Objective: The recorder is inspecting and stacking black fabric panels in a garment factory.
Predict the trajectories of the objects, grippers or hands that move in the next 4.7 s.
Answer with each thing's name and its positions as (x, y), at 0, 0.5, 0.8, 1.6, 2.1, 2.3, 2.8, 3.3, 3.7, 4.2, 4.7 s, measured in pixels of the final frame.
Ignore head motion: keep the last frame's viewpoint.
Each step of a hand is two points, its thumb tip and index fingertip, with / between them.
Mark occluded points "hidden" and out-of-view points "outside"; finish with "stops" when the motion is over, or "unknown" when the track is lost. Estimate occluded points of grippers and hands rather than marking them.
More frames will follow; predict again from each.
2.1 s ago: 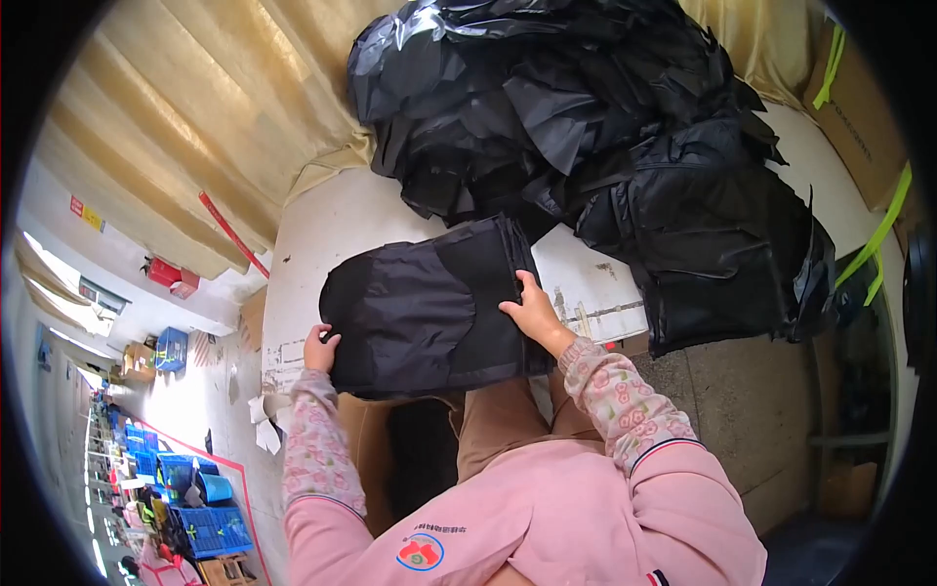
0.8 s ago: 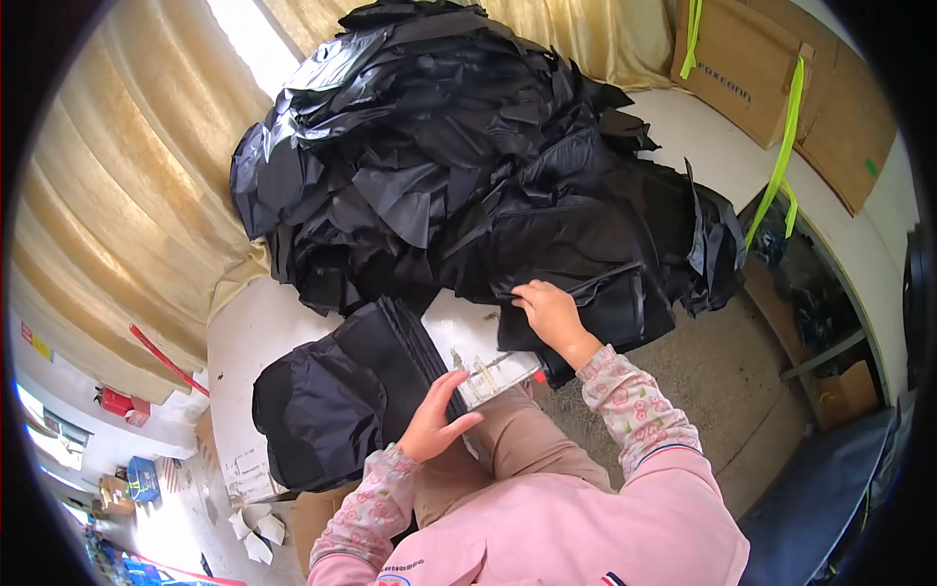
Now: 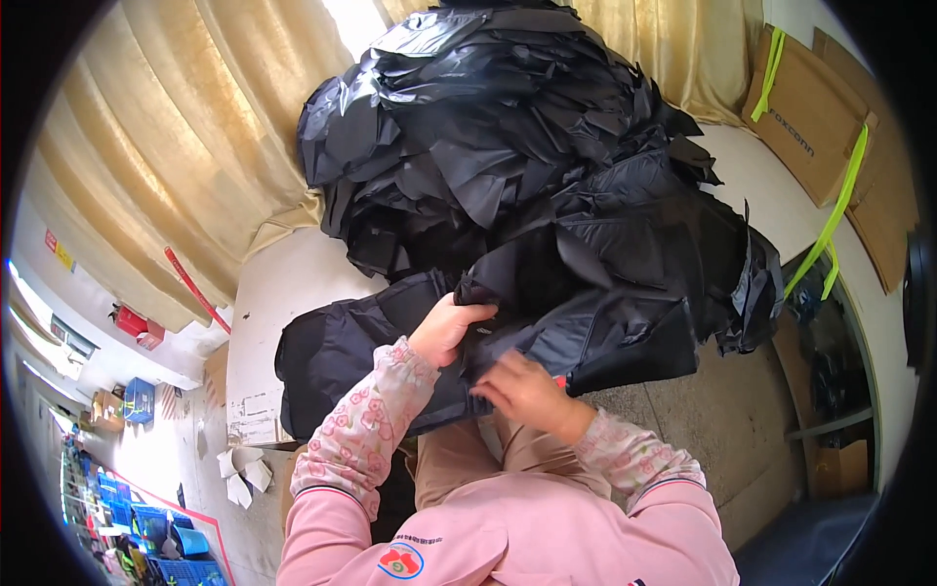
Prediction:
black fabric panel with mesh ends: (534, 300) (485, 345) (537, 369) (466, 378) (492, 386) (495, 372) (517, 320) (493, 278) (438, 379) (429, 316) (354, 371)
left hand: (493, 299)/(503, 295) (423, 293)/(437, 281) (479, 419)/(506, 389) (428, 305)/(434, 298) (436, 337)/(441, 336) (401, 299)/(413, 310) (389, 308)/(412, 310) (481, 379)/(503, 362) (307, 357)/(357, 360) (299, 337)/(310, 325) (262, 378)/(251, 365)
right hand: (484, 393)/(486, 386) (518, 309)/(510, 262) (564, 243)/(560, 217) (492, 345)/(496, 319) (548, 350)/(551, 328) (557, 330)/(560, 306) (576, 259)/(577, 240) (568, 129)/(549, 112) (547, 307)/(554, 295) (561, 261)/(545, 224) (440, 361)/(436, 325)

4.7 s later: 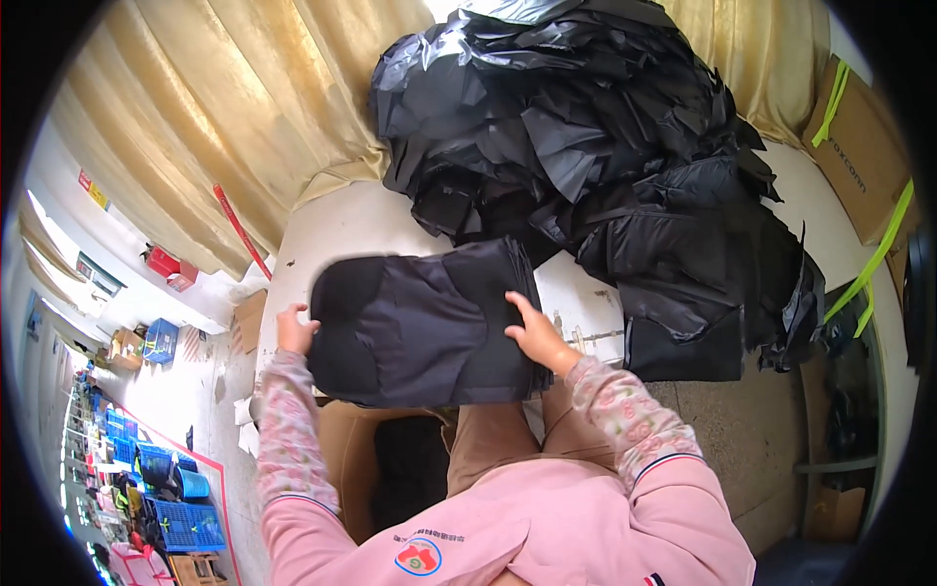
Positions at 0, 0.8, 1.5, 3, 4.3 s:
black fabric panel with mesh ends: (681, 286) (681, 286) (681, 286) (649, 282) (580, 350)
left hand: (313, 324)/(302, 309) (496, 404)/(526, 363) (506, 410)/(523, 363) (550, 309)/(528, 259) (535, 287)/(547, 292)
right hand: (508, 330)/(510, 294) (515, 183)/(523, 170) (579, 303)/(581, 282) (590, 314)/(594, 294) (682, 290)/(681, 293)

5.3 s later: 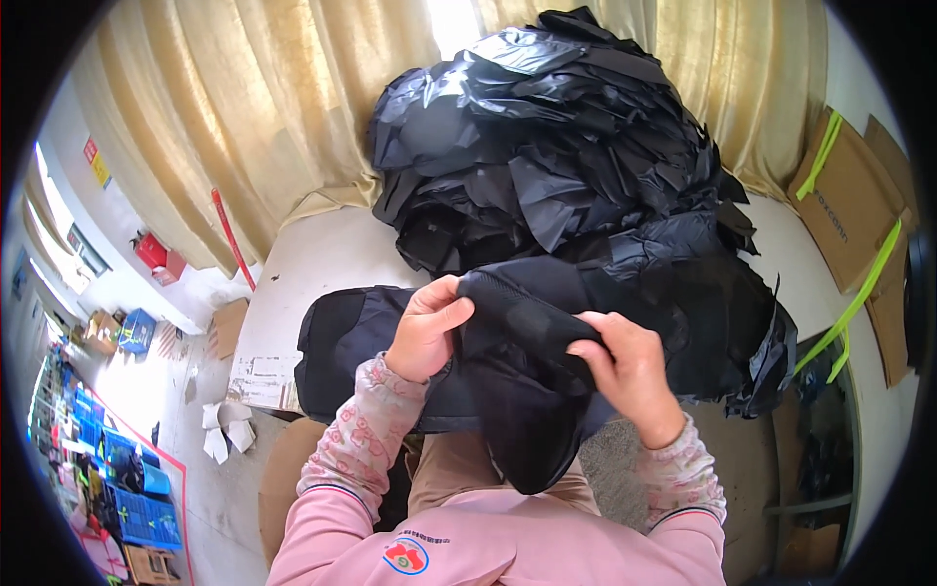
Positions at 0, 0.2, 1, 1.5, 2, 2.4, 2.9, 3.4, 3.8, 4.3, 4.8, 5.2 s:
black fabric panel with mesh ends: (527, 366) (538, 367) (586, 286) (483, 325) (503, 332) (464, 335) (397, 346) (390, 351) stops
black fabric panel with mesh ends: hidden hidden hidden hidden hidden hidden hidden (658, 317) (658, 317) (652, 316) (605, 346) (579, 340)
left hand: (470, 294)/(479, 284) (481, 310)/(488, 286) (489, 455)/(517, 422) (494, 363)/(527, 347) (350, 314)/(376, 305) (309, 293)/(322, 288) (423, 387)/(422, 354) (476, 446)/(496, 404) (476, 436)/(489, 397) (504, 424)/(514, 392) (547, 374)/(549, 373) (534, 351)/(536, 353)
right hand: (574, 346)/(581, 320) (588, 354)/(600, 334) (724, 211)/(706, 203) (557, 317)/(562, 321) (663, 299)/(654, 277) (601, 299)/(596, 265) (475, 361)/(495, 337) (497, 228)/(494, 243) (507, 363)/(508, 341) (649, 329)/(663, 330) (535, 419)/(553, 413) (543, 393)/(556, 379)

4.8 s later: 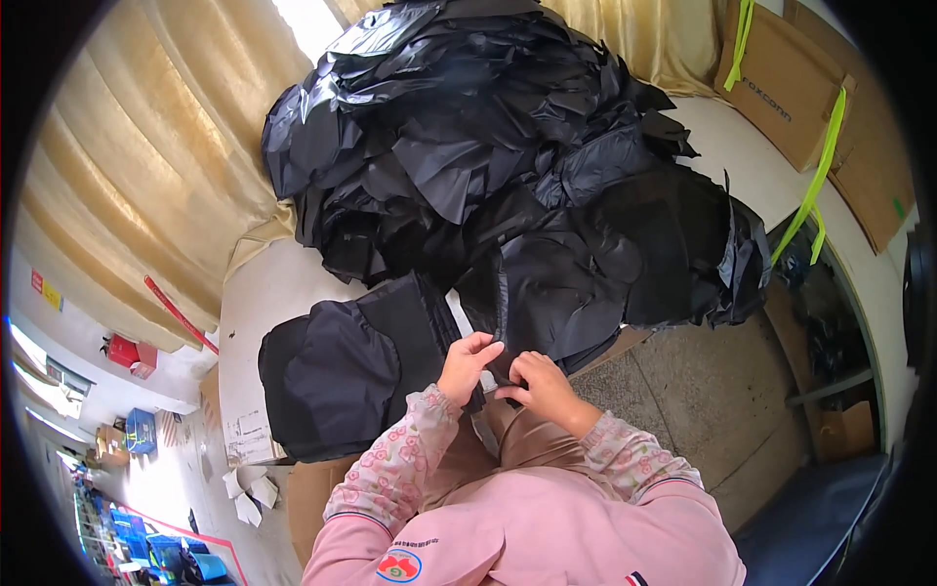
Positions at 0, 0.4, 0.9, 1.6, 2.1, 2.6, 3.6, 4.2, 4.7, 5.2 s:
black fabric panel with mesh ends: (549, 300) (512, 306) (518, 325) (494, 345) (495, 383) (503, 406) (469, 403) (460, 273) (501, 291) (476, 341)
left hand: (500, 346)/(502, 344) (471, 331)/(475, 331) (523, 394)/(502, 296) (481, 295)/(473, 275) (507, 403)/(499, 357) (438, 381)/(458, 345) (416, 344)/(418, 298) (470, 431)/(469, 370) (515, 339)/(545, 339) (358, 361)/(406, 344)
right hand: (502, 395)/(520, 384) (497, 369)/(506, 350) (522, 336)/(522, 304) (508, 341)/(520, 307) (573, 259)/(580, 253) (535, 305)/(537, 295) (521, 333)/(522, 314) (576, 150)/(573, 152) (591, 175)/(566, 170) (581, 267)/(589, 261)

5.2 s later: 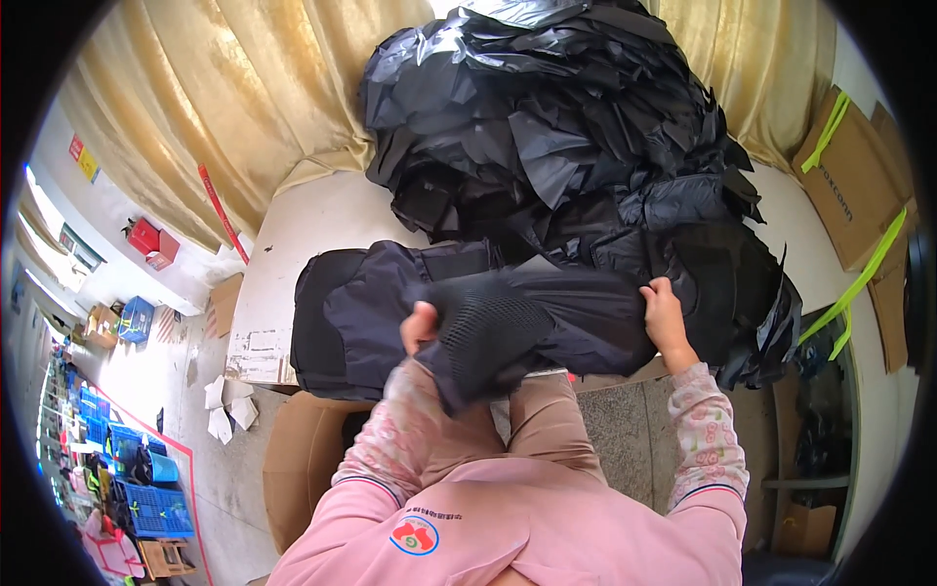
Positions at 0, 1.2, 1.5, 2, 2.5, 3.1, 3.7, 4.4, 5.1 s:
black fabric panel with mesh ends: (542, 322) (334, 388) (297, 326) (378, 317) (391, 310) stops
black fabric panel with mesh ends: hidden hidden hidden (641, 276) (641, 276) (641, 276) (641, 276) (649, 279) (670, 286)
left hand: (426, 307)/(481, 304) (340, 322)/(336, 324) (241, 296)/(242, 288) (477, 412)/(494, 362) (474, 408)/(493, 365) (476, 410)/(475, 340) unknown
right hand: (640, 285)/(649, 282) (615, 260)/(612, 211) (535, 261)/(538, 202) (484, 320)/(499, 294) (504, 183)/(496, 192) (500, 421)/(509, 437) (475, 261)/(487, 258) (679, 296)/(706, 280) (649, 286)/(650, 285)

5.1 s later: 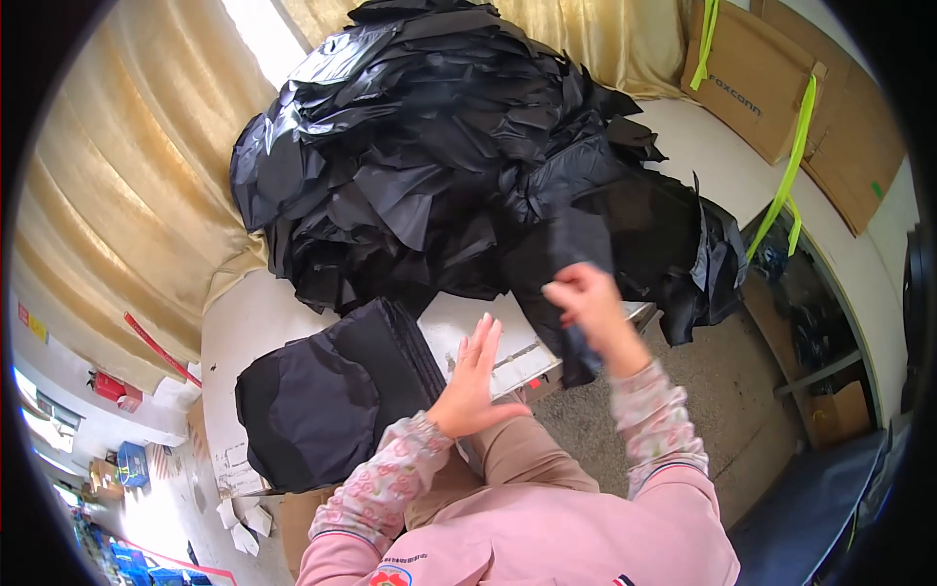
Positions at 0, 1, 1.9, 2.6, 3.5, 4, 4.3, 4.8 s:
black fabric panel with mesh ends: (564, 286) (436, 322) (456, 406) (430, 402) (462, 427) (500, 282) (475, 290) (451, 411)
left hand: (520, 389)/(501, 325) (406, 342)/(408, 321) (415, 407)/(432, 370) (363, 373)/(370, 337) (421, 392)/(404, 379) (472, 419)/(483, 387) (493, 381)/(522, 375) (320, 416)/(368, 369)
right hand: (550, 288)/(554, 285) (438, 385)/(453, 306) (513, 299)/(511, 286) (488, 357)/(486, 336) (524, 367)/(526, 359) (599, 161)/(568, 147) (595, 167)/(559, 155) (541, 305)/(547, 305)

